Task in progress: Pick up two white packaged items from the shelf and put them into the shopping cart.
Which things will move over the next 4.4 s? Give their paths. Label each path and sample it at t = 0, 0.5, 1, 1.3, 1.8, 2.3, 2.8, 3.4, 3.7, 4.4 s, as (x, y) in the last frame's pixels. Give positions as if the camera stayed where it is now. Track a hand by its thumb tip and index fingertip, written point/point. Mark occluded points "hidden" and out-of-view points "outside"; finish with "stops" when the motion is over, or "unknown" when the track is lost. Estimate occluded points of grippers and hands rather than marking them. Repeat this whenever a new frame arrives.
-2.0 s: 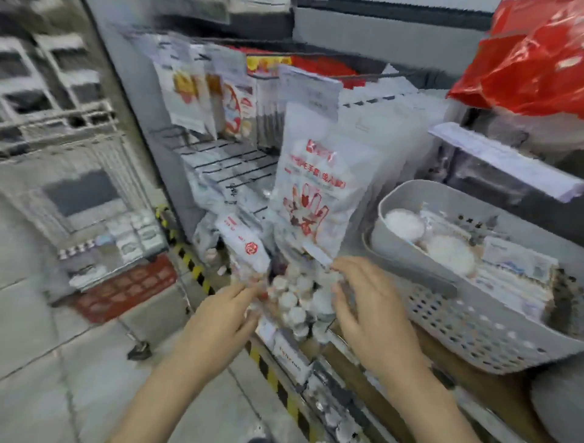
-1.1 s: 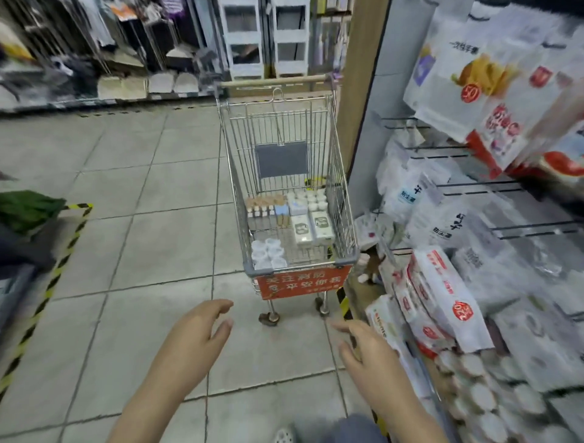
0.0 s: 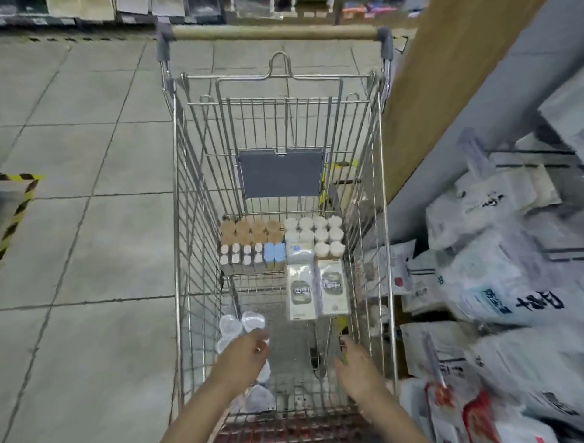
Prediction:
cream and green toothpick multipack: (301, 291) (301, 291) (300, 293) (300, 300) (298, 296) (269, 292) (324, 301) hidden hidden hidden
cream and green toothpick multipack: (332, 287) (332, 286) (330, 292) (331, 308) (331, 309) (316, 311) (473, 438) hidden hidden hidden
left hand: (267, 342)/(272, 333) (295, 298)/(288, 297) (306, 303)/(296, 298) (302, 306)/(287, 303) (302, 302)/(297, 303) (269, 298)/(269, 300) (307, 360)/(296, 286) unknown
right hand: (333, 355)/(338, 338) (328, 299)/(341, 285) (319, 312)/(347, 290) (316, 330)/(347, 313) (313, 325)/(332, 325) (305, 321)/(318, 325) outside/(434, 439) unknown

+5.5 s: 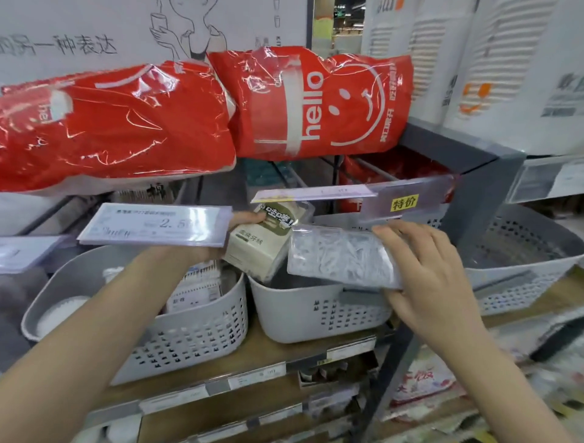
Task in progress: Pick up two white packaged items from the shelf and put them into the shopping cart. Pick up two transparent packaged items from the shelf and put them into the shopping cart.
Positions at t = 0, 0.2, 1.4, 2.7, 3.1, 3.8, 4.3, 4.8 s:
cream and green toothpick multipack: (266, 242) (275, 229) (292, 283) hidden hidden hidden hidden hidden
cream and green toothpick multipack: (343, 273) (340, 253) (330, 271) (307, 273) hidden hidden hidden hidden

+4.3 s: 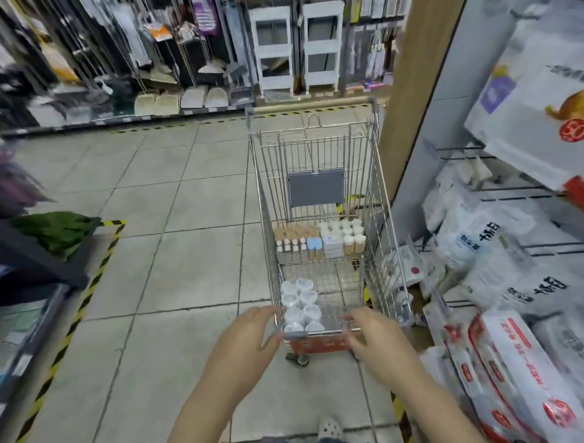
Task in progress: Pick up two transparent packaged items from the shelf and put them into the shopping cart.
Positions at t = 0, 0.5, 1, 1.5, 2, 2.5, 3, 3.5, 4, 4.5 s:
small clear plastic box: (333, 244) (333, 244) (333, 244) (333, 243) (337, 250) (345, 264) (354, 263) (400, 315) outside hidden
small clear plastic box: hidden hidden hidden hidden (332, 228) (337, 240) (344, 227) (368, 249) outside hidden
left hand: (281, 323)/(279, 296) (274, 220)/(279, 212) (311, 218)/(315, 219) (320, 218)/(320, 223) (327, 221)/(328, 223) (335, 248)/(334, 235) (345, 233)/(345, 226) (373, 248)/(386, 249) outside unknown
right hand: (343, 324)/(339, 312) (337, 271)/(338, 265) (321, 254)/(319, 250) (331, 234)/(332, 249) (334, 247)/(333, 250) (342, 260)/(342, 263) (350, 259)/(350, 262) (390, 296)/(396, 314) outside unknown

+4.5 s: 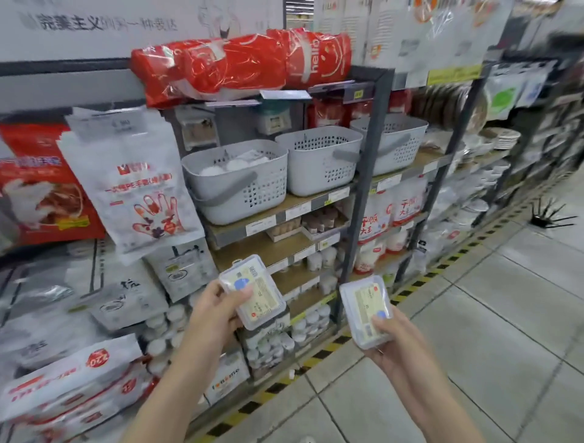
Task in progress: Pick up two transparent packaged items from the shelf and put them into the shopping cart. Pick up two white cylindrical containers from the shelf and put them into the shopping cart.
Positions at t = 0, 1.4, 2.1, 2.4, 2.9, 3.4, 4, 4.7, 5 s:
small clear plastic box: (368, 311) (320, 132) (301, 142) (296, 151) (296, 164) (297, 164) (294, 165) hidden hidden
small clear plastic box: (253, 291) (298, 127) (294, 136) (293, 151) (296, 163) (295, 167) (299, 160) hidden hidden
left hand: (249, 288)/(246, 279) (296, 128)/(291, 122) (296, 137)/(291, 142) (295, 144)/(287, 143) (296, 160)/(290, 164) (298, 164)/(287, 163) (296, 149)/(298, 148) (262, 243)/(245, 237) outside
right hand: (370, 319)/(362, 301) (318, 127)/(321, 124) (305, 153)/(295, 142) (302, 156)/(293, 147) (300, 168)/(290, 165) (302, 166)/(289, 163) (301, 167)/(293, 166) (277, 188)/(266, 190) (236, 338)/(213, 352)

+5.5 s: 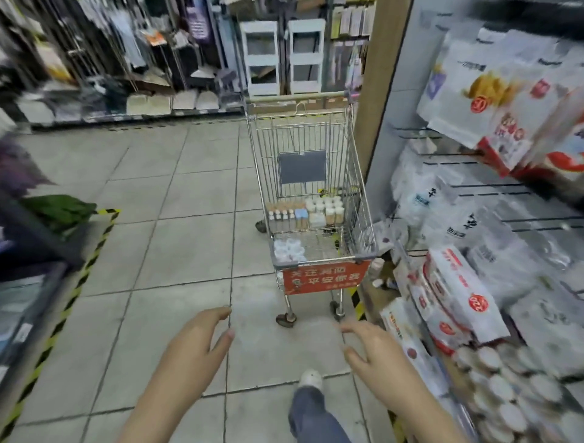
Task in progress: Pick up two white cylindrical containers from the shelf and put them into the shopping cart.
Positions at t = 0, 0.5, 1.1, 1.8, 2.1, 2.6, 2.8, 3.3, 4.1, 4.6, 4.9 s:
small clear plastic box: (317, 219) (317, 219) (317, 219) (317, 219) (317, 219) (321, 228) (324, 234) (327, 240) (345, 212) (364, 253) (365, 430)
small clear plastic box: hidden hidden hidden hidden hidden (318, 201) (323, 212) (325, 202) (331, 178) (346, 195) (358, 292)
left hand: (231, 325)/(231, 304) (258, 198)/(258, 190) (281, 163)/(287, 163) (299, 192)/(301, 196) (303, 195)/(304, 198) (311, 199)/(310, 202) (316, 214)/(319, 214) (319, 230)/(320, 220) (330, 184)/(339, 175) (345, 199)/(360, 186) (362, 302)/(383, 288)
right hand: (340, 342)/(333, 324) (306, 218)/(304, 213) (322, 214)/(325, 216) (310, 218)/(309, 219) (314, 213)/(315, 224) (318, 226)/(318, 230) (318, 234)/(318, 234) (322, 239)/(322, 239) (335, 210)/(339, 211) (345, 248)/(357, 254) (345, 387)/(385, 424)

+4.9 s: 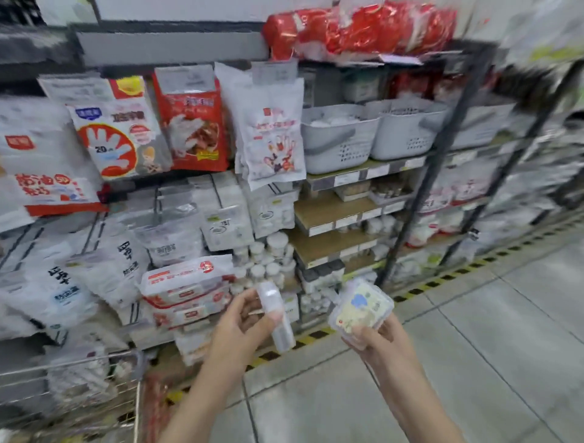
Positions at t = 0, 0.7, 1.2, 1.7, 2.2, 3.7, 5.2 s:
small clear plastic box: (361, 312) (456, 218) (451, 148) (425, 95) (394, 116) (380, 135) hidden
small clear plastic box: (276, 315) (398, 195) (405, 135) (397, 94) (387, 113) (382, 130) hidden
left hand: (289, 308)/(272, 290) (414, 194)/(394, 178) (412, 131)/(402, 117) (401, 93)/(399, 85) (395, 117)/(386, 109) (383, 124)/(376, 128) (361, 285)/(346, 276)
right hand: (345, 327)/(355, 298) (450, 221)/(451, 212) (451, 147)/(450, 141) (428, 93)/(425, 89) (394, 111)/(390, 111) (383, 134)/(378, 135) (351, 208)/(342, 211)

